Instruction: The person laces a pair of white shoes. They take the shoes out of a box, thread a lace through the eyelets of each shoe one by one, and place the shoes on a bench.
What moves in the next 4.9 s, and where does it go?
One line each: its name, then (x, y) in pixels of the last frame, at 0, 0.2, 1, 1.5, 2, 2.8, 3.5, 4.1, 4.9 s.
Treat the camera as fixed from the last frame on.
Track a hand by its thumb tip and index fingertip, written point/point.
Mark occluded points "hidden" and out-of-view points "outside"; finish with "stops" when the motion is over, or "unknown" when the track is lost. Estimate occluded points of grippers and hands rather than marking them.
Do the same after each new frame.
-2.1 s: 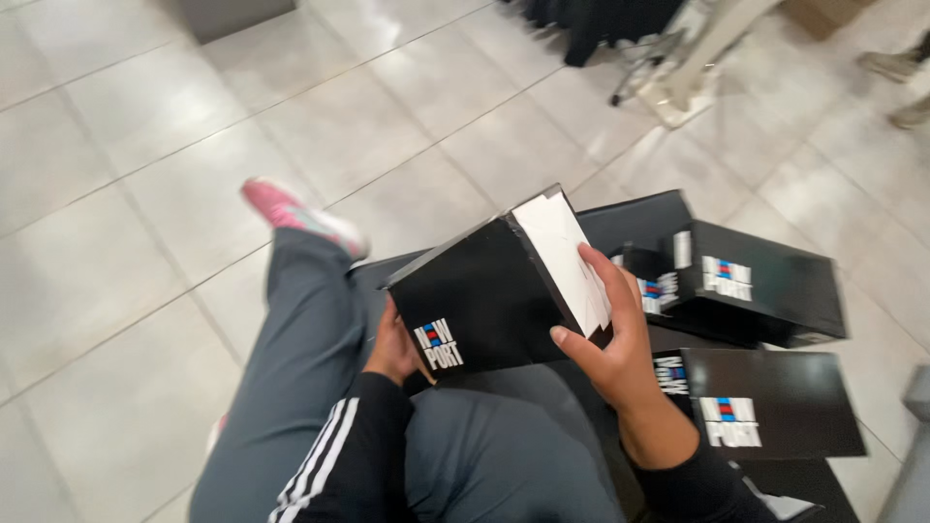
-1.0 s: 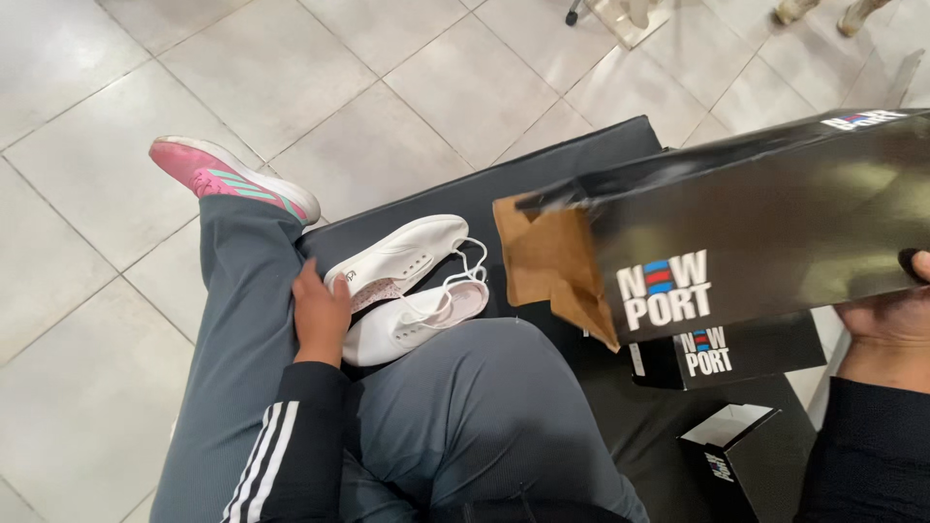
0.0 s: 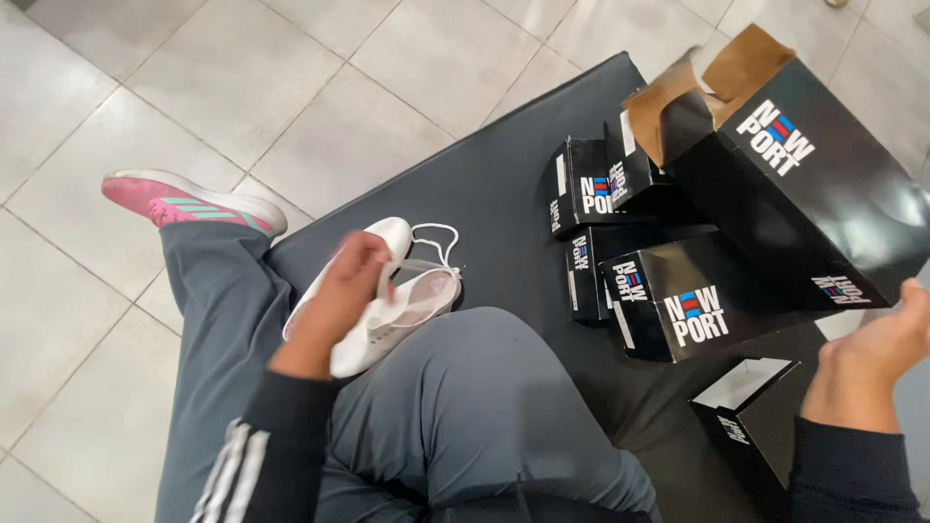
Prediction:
black New Port shoe box: (792, 182) (734, 184) stops
white canvas shoe: (395, 320) (395, 320) (395, 320) (395, 320) (395, 320) (372, 311) (323, 303) stops
white shoelace: (389, 283) (355, 290) (457, 362) (451, 393) (349, 347) (323, 344) (262, 345) (298, 292) (320, 288)
left hand: (389, 261)/(388, 264) (365, 250)/(362, 256) (384, 462)/(383, 457) (337, 480)/(347, 493) (226, 421)/(234, 451) (220, 409)/(240, 412) (199, 383)/(217, 402) (320, 311)/(285, 285) (302, 322)/(314, 314)
right hand: (909, 287)/(912, 282) (759, 275)/(783, 259) (535, 259)/(516, 244) (562, 258)/(557, 211) (439, 240)/(435, 258) (416, 250)/(396, 252) (356, 311)/(374, 308) (315, 316)/(323, 287) (343, 296)/(338, 283)

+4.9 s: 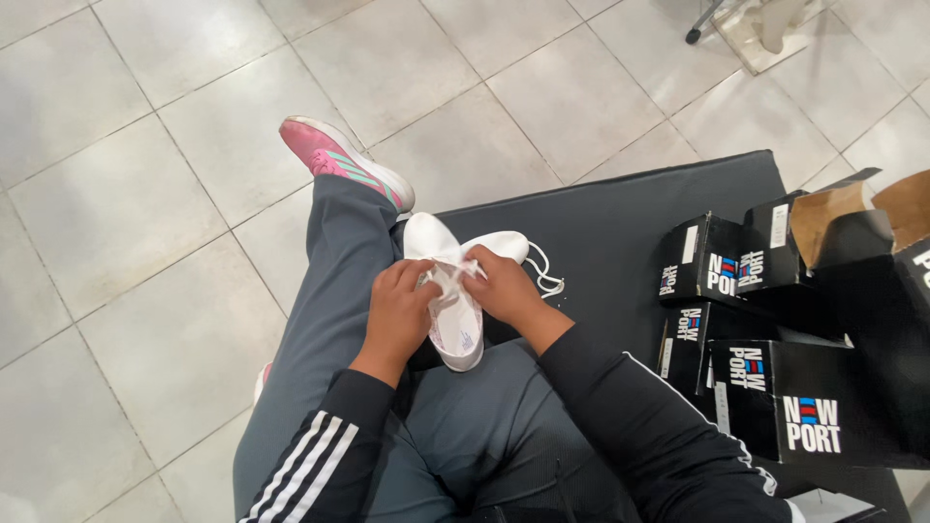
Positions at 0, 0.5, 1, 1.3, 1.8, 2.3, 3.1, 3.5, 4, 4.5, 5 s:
white canvas shoe: (445, 291) (439, 272) (426, 273) (441, 288) (444, 289) (436, 294) (438, 288) (438, 288) (434, 281) (440, 285) (441, 287)
white shoelace: (448, 270) (419, 305) (410, 308) (427, 321) (422, 308) (421, 292) (409, 269) (416, 318) (407, 315) (426, 278) (443, 273)
left hand: (424, 295)/(436, 291) (425, 305)/(423, 275) (417, 318)/(407, 273) (430, 323)/(432, 290) (436, 336)/(426, 291) (452, 335)/(447, 302) (232, 282)/(252, 314) (389, 281)/(401, 277) (387, 282)/(390, 275) (443, 291)/(442, 291) (437, 287)/(434, 292)
right hand: (464, 284)/(460, 271) (417, 329)/(430, 322) (431, 326)/(423, 309) (448, 324)/(435, 317) (452, 329)/(460, 326) (443, 311)/(446, 316) (579, 219)/(566, 235) (442, 289)/(444, 280) (429, 311)/(443, 301) (452, 295)/(444, 267) (459, 286)/(435, 270)

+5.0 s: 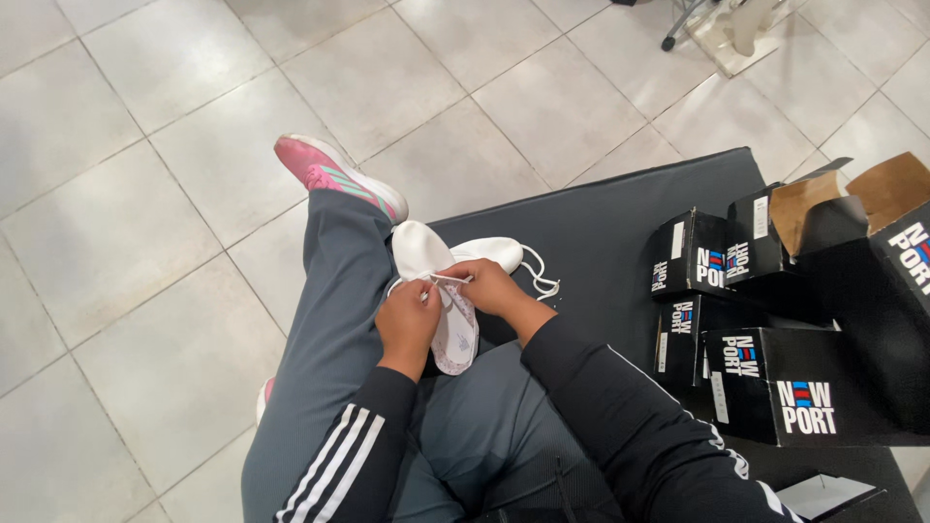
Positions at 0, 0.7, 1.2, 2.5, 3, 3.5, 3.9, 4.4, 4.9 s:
white canvas shoe: (437, 293) (432, 295) (431, 301) (436, 314) (430, 323) (434, 330) stops
white shoelace: (439, 279) (432, 286) (435, 283) (423, 287) (411, 286) (413, 291) (416, 290) (421, 292) (427, 299)
left hand: (434, 293)/(431, 298) (434, 288)/(432, 287) (381, 279)/(374, 251) (422, 297)/(422, 288) (406, 291)/(407, 288) (412, 300)/(411, 298) (419, 300)/(417, 298) (429, 308)/(427, 302) (431, 307)/(425, 306)
right hand: (455, 292)/(431, 277) (433, 280)/(429, 273) (522, 229)/(525, 221) (436, 277)/(433, 257) (420, 297)/(426, 293) (426, 294)/(436, 298) (428, 295)/(436, 295) (435, 295)/(414, 276) (435, 296)/(415, 290)

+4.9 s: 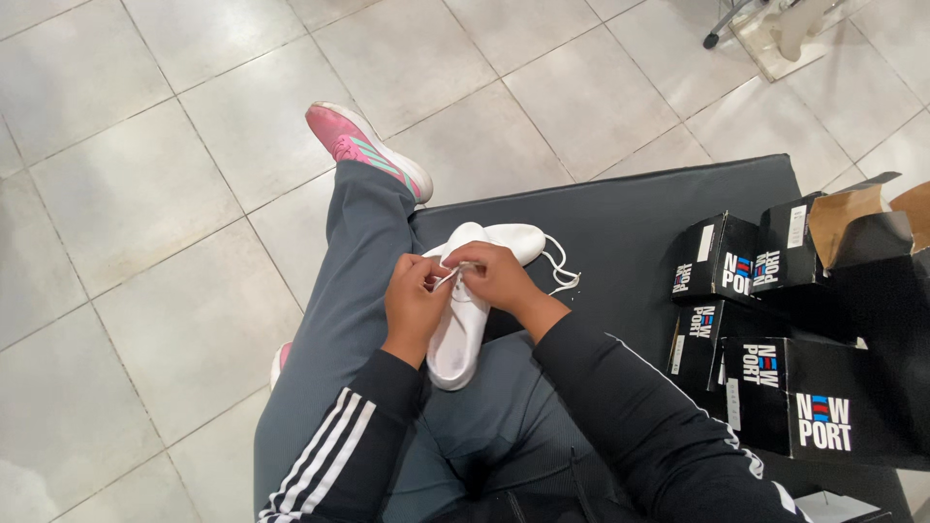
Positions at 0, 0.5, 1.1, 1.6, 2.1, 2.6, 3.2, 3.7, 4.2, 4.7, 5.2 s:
white canvas shoe: (459, 309) (456, 297) (457, 302) (457, 302) (457, 302) (457, 302) (457, 302) (457, 302) (454, 287) stops
white shoelace: (450, 276) (476, 252) (479, 248) (469, 252) (470, 268) (479, 247) (480, 265) (478, 269) (458, 276) (452, 273) (445, 279)
left hand: (453, 285)/(448, 283) (457, 295)/(449, 277) (473, 293)/(469, 268) (467, 264)/(481, 268) (443, 244)/(460, 225) (473, 242)/(485, 228) (490, 264)/(482, 262) (455, 269)/(449, 252) (462, 356)/(441, 331) (462, 318)/(447, 296) (440, 294)/(441, 293)
right hand: (459, 274)/(440, 266) (524, 215)/(527, 209) (489, 216)/(506, 203) (469, 239)/(480, 215) (504, 229)/(480, 211) (488, 239)/(521, 240) (487, 256)/(483, 243) (519, 260)/(517, 240) (518, 260)/(521, 253) (471, 300)/(475, 291) (473, 322)/(477, 339)

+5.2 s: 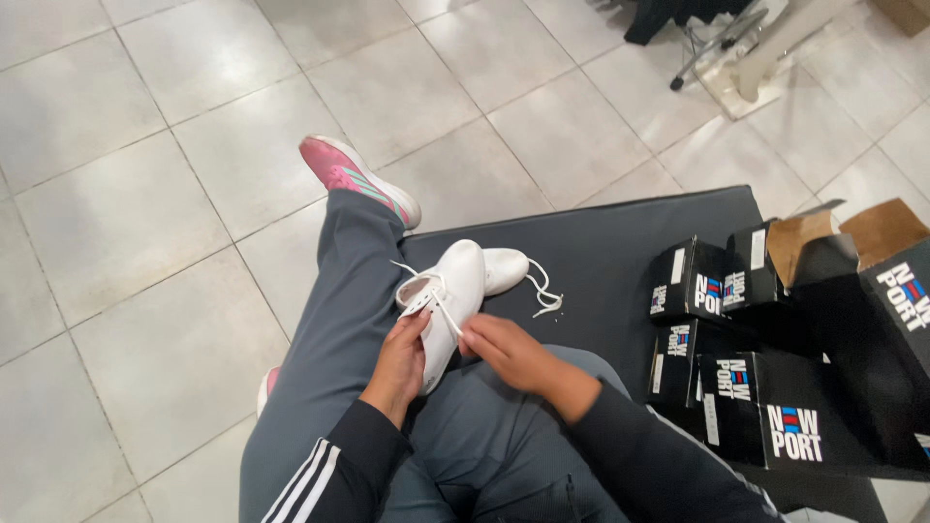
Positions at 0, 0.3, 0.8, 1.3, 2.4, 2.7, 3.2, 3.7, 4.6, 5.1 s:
white canvas shoe: (448, 308) (441, 297) (445, 307) (452, 318) (460, 336) (461, 336) (467, 336) (458, 353) (461, 348) (454, 349)
white shoelace: (437, 299) (442, 328) (456, 295) (459, 296) (466, 336) (474, 327) (467, 342) (479, 366) (489, 353) (474, 356)
left hand: (431, 315)/(431, 315) (425, 317)/(428, 303) (442, 326)/(444, 320) (447, 335)/(451, 321) (466, 358)/(475, 354) (467, 357)/(470, 357) (454, 351)/(479, 339) (492, 377)/(490, 361) (479, 361)/(480, 344) (474, 358)/(480, 343)
right hand: (464, 341)/(468, 358) (489, 405)/(479, 414) (469, 323)/(474, 307) (463, 327)/(468, 318) (474, 365)/(477, 351) (475, 374)/(478, 372) (456, 431)/(455, 426) (473, 315)/(476, 296) (494, 345)/(482, 339) (488, 353)/(488, 354)

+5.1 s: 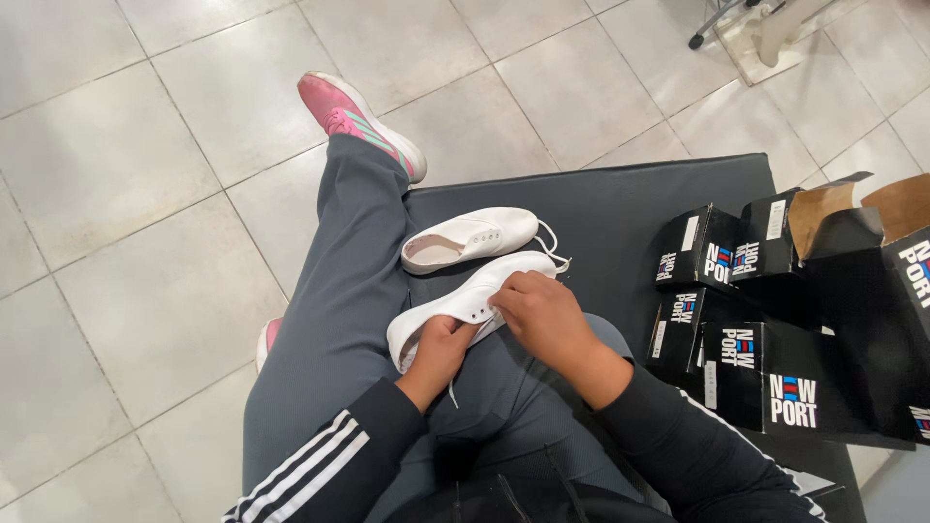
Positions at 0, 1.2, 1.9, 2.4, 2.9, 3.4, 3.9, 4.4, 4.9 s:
white canvas shoe: (465, 308) (472, 297) (467, 301) (462, 304) (479, 275) (476, 269) (476, 271) (470, 291) (471, 284)
white shoelace: (487, 315) (474, 317) (480, 294) (478, 295) (479, 277) (471, 276) (471, 278) (464, 297) (467, 316)
left hand: (486, 318)/(490, 302) (454, 313)/(469, 316) (470, 306)/(475, 295) (473, 317)/(473, 297) (462, 301)/(464, 275) (465, 300)/(458, 276) (470, 303)/(462, 280) (468, 305)/(469, 290) (467, 301)/(465, 281)
right hand: (501, 313)/(501, 314) (480, 371)/(491, 369) (499, 317)/(494, 312) (485, 304)/(485, 296) (499, 291)/(502, 287) (485, 293)/(476, 286) (480, 293)/(477, 289) (466, 313)/(465, 303) (473, 317)/(480, 313)

